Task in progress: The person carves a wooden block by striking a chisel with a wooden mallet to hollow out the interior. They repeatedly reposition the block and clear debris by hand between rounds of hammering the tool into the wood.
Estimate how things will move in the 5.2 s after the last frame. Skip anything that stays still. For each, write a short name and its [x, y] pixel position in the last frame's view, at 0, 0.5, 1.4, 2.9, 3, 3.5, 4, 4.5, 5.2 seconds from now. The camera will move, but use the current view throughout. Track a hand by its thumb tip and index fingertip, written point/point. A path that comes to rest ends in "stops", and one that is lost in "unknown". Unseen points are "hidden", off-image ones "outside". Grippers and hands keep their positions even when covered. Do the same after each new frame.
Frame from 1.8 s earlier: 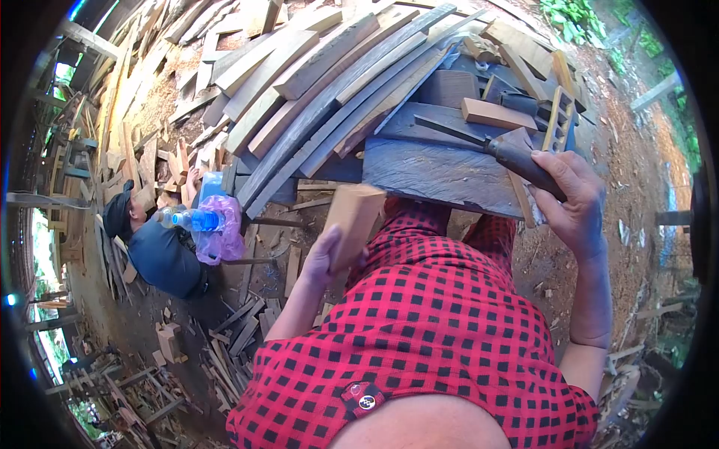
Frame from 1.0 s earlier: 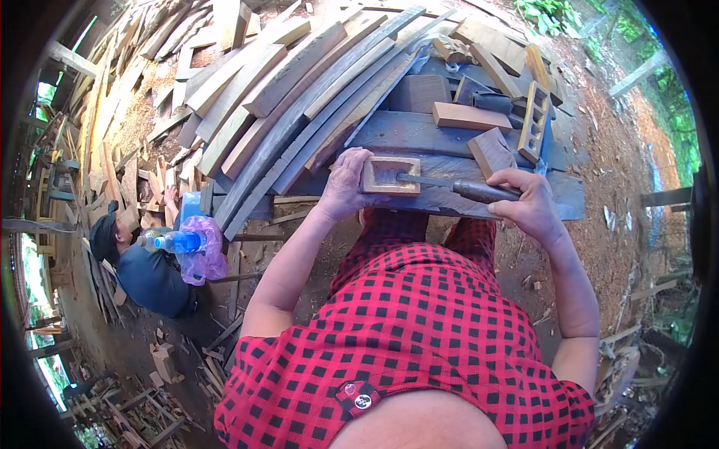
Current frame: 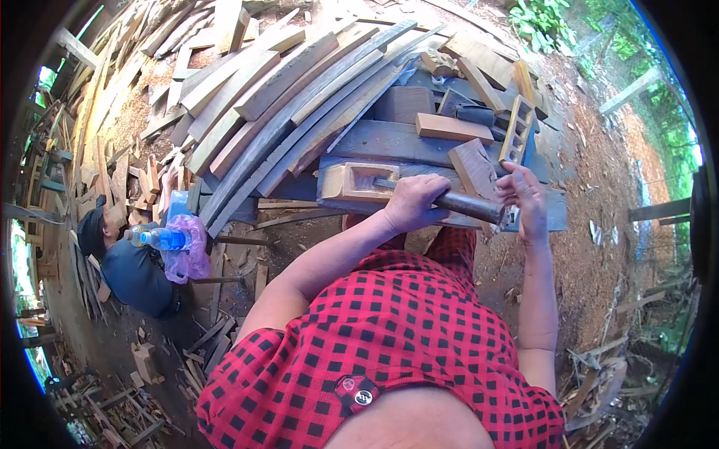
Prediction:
dark-handled chisel: [440, 198] [442, 199] [435, 191] [426, 188] [426, 187] [425, 185] [421, 188] [421, 189] [379, 143]
wooden slab mallet: [476, 174] [479, 172] [504, 218] [574, 243] [577, 259] [512, 221] [489, 217] [516, 216] [520, 236]
left hand: [443, 212]/[445, 190] [444, 214]/[446, 192] [440, 211]/[440, 188] [430, 203]/[429, 184] [430, 203]/[430, 185] [428, 198]/[428, 180] [429, 202]/[424, 183] [424, 205]/[425, 187] [404, 161]/[394, 156]
right hand: [502, 181]/[497, 172] [481, 204]/[501, 179] [487, 264]/[524, 230] [533, 262]/[561, 230] [524, 264]/[553, 233] [508, 264]/[533, 234] [471, 261]/[505, 221] [500, 264]/[526, 227] [510, 258]/[516, 239]

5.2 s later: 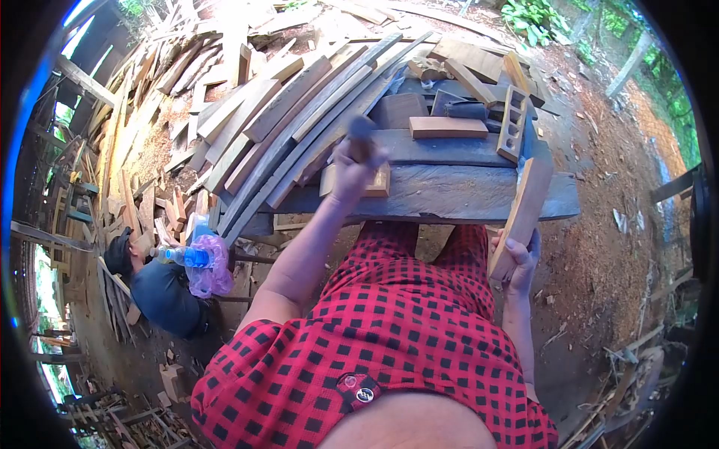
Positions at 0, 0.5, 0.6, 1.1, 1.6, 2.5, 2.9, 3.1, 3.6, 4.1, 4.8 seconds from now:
dark-handled chisel: [361, 143] [294, 152] [293, 153] [293, 151] [301, 152] [304, 136] [299, 140] [304, 144] [299, 146] [301, 151] [304, 151]
wooden slab mallet: [520, 217] [508, 213] [503, 210] [246, 69] [191, 102] [279, 71] [286, 59] [319, 57] [324, 71] [226, 83] [210, 110]
left hand: [386, 155]/[377, 152] [287, 132]/[284, 135] [288, 134]/[284, 136] [299, 135]/[292, 137] [305, 137]/[303, 137] [319, 123]/[304, 116] [288, 112]/[280, 119] [300, 116]/[287, 115] [291, 125]/[283, 114] [289, 129]/[286, 124] [294, 129]/[290, 128]
right hand: [510, 240]/[517, 222] [496, 240]/[508, 217] [489, 238]/[504, 213] [269, 115]/[274, 54] [222, 133]/[226, 96] [293, 97]/[304, 48] [311, 79]/[327, 65] [348, 97]/[354, 32] [359, 105]/[350, 46] [258, 100]/[265, 62] [237, 128]/[241, 101]

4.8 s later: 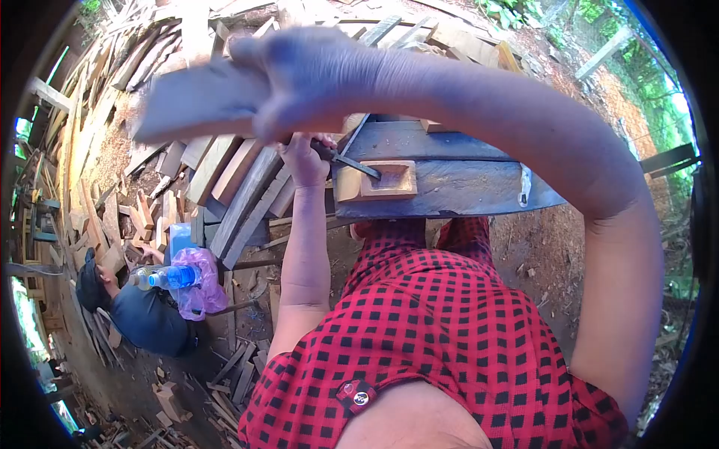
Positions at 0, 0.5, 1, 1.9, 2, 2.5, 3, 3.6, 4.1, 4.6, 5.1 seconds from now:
dark-handled chisel: [326, 153] [332, 154] [331, 150] [351, 134] [357, 127] [345, 147] [344, 150] [345, 149] [350, 144] stops
wooden slab mallet: [219, 103] [281, 109] [247, 80] [400, 66] [442, 52] [426, 52] [260, 78] [300, 104] [262, 43] [283, 26] [318, 87]
left hand: [312, 126]/[306, 125] [313, 126]/[308, 123] [321, 124]/[313, 125] [342, 104]/[331, 102] [351, 94]/[340, 92] [342, 122]/[333, 119] [340, 124]/[340, 130] [332, 122]/[330, 116] [347, 116]/[336, 113] [345, 116]/[337, 115] [328, 110]/[321, 108]
right hand: [267, 132]/[263, 90] [312, 138]/[308, 98] [268, 105]/[282, 84] [433, 110]/[424, 46] [475, 102]/[467, 46] [484, 101]/[446, 33] [311, 112]/[296, 57] [340, 123]/[321, 78] [311, 99]/[316, 62] [324, 98]/[335, 59] [336, 116]/[342, 90]

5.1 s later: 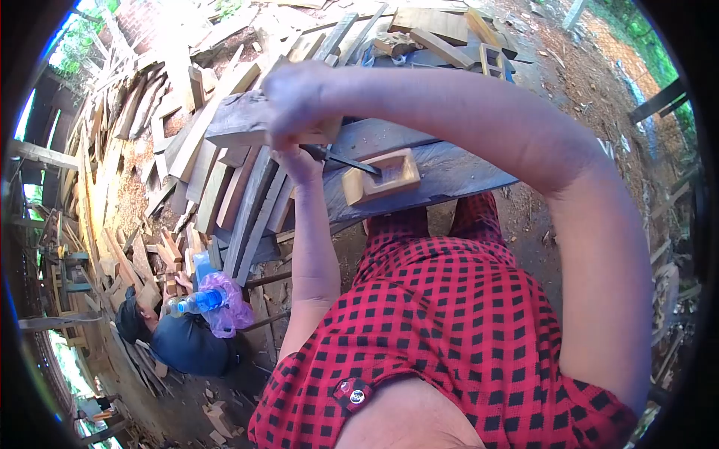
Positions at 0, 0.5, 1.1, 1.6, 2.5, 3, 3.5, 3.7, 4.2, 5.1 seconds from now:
dark-handled chisel: [320, 154] [319, 150] [323, 160] [341, 165] [365, 141] [332, 171] [326, 177] [328, 176] [329, 177] [334, 168]
wooden slab mallet: [256, 119] [291, 89] [426, 158] [428, 158] [429, 158] [428, 157] [288, 52] [229, 164] [241, 169] [346, 109]
left hand: [290, 128]/[285, 128] [303, 128]/[297, 132] [307, 138]/[293, 141] [326, 137]/[317, 147] [377, 120]/[364, 118] [301, 149]/[299, 158] [304, 156]/[296, 165] [304, 161]/[303, 168] [308, 154]/[300, 160] [303, 146]/[304, 152]
right hand: [276, 140]/[281, 113] [324, 124]/[333, 87] [428, 185]/[441, 161] [428, 179]/[444, 161] [430, 178]/[442, 164] [430, 180]/[442, 161] [334, 128]/[328, 47] [282, 180]/[255, 124] [286, 181]/[280, 150] [381, 149]/[374, 95]

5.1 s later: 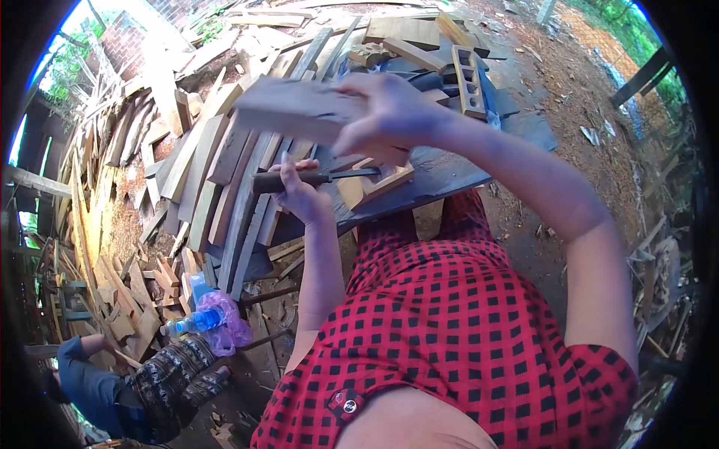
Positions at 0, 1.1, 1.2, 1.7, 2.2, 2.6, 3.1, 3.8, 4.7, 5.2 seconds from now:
dark-handled chisel: [315, 177] [373, 147] [372, 165] [383, 132] [376, 132] [393, 108] [400, 123] [394, 121] [378, 136] [373, 135]
wooden slab mallet: [317, 118] [419, 164] [420, 164] [420, 165] [425, 163] [492, 50] [421, 66] [414, 63] [427, 156] [427, 156]
left hand: [283, 159]/[285, 165] [408, 156]/[397, 144] [407, 172]/[396, 157] [404, 133]/[392, 111] [398, 125]/[386, 116] [416, 100]/[407, 100] [415, 94]/[409, 98] [405, 88]/[399, 89] [396, 117]/[382, 120] [387, 115]/[379, 116]
right hand: [351, 152]/[343, 103] [423, 186]/[435, 169] [423, 185]/[437, 168] [424, 186]/[437, 169] [429, 181]/[435, 167] [499, 81]/[488, 35] [455, 103]/[439, 47] [450, 106]/[434, 47] [430, 171]/[435, 159] [430, 172]/[433, 159]

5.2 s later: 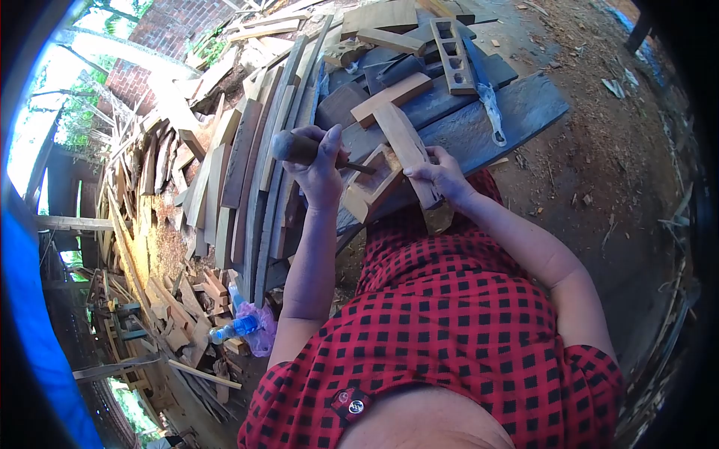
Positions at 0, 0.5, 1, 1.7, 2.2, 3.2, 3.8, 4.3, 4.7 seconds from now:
dark-handled chisel: [322, 155] [321, 159] [339, 157] [332, 151] [334, 146] [365, 131] [418, 130] [416, 159] [415, 164]
wooden slab mallet: [408, 152] [408, 152] [252, 90] [218, 95] [273, 99] [425, 130] [391, 120] stops
left hand: [331, 132]/[324, 134] [330, 131]/[322, 138] [319, 120]/[315, 131] [319, 113]/[309, 118] [324, 111]/[315, 117] [398, 139]/[385, 131] [373, 198]/[363, 154] [373, 200]/[352, 163] [373, 201]/[353, 164]
right hand: [409, 171]/[419, 152] [410, 171]/[420, 153] [302, 136]/[287, 73] [265, 127]/[268, 83] [311, 117]/[313, 81] [450, 157]/[446, 114] [409, 135]/[419, 122] [434, 175]/[424, 151] [435, 192]/[426, 169]

